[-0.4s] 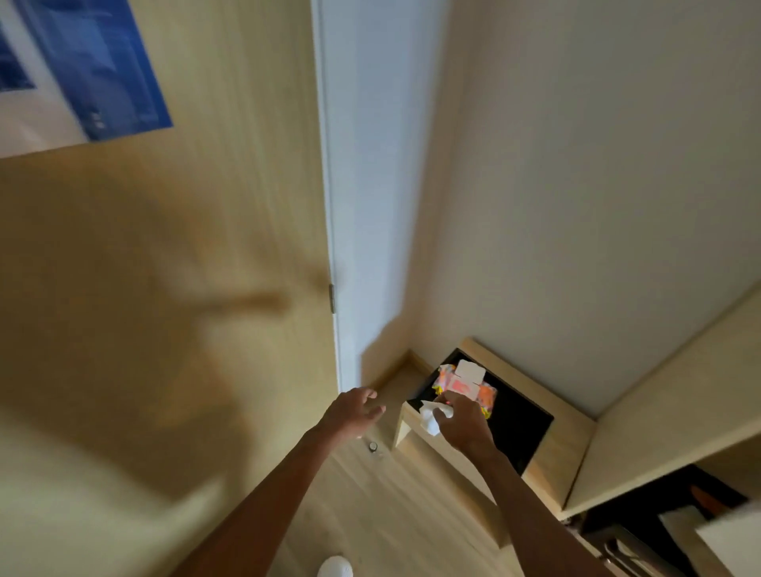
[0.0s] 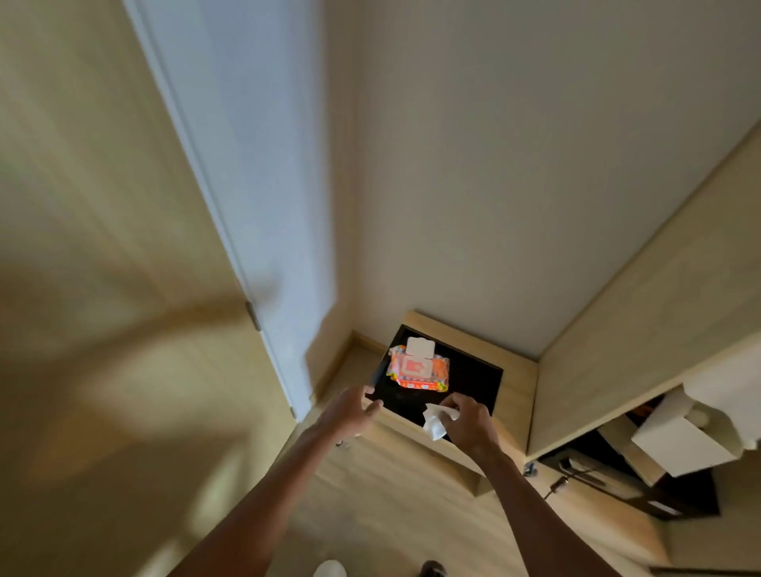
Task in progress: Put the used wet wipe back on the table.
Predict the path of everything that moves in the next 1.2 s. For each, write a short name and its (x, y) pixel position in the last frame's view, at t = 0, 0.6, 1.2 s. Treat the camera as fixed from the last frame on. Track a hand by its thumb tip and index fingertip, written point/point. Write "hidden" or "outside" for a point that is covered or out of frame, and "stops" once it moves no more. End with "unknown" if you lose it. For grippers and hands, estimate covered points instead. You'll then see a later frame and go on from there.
crumpled white wet wipe: (436, 420) (486, 383) (490, 377)
left hand: (382, 400)/(373, 387) (439, 366)/(428, 360) (452, 367)/(440, 366)
right hand: (442, 414)/(442, 410) (493, 380)/(495, 378) (493, 374)/(496, 374)

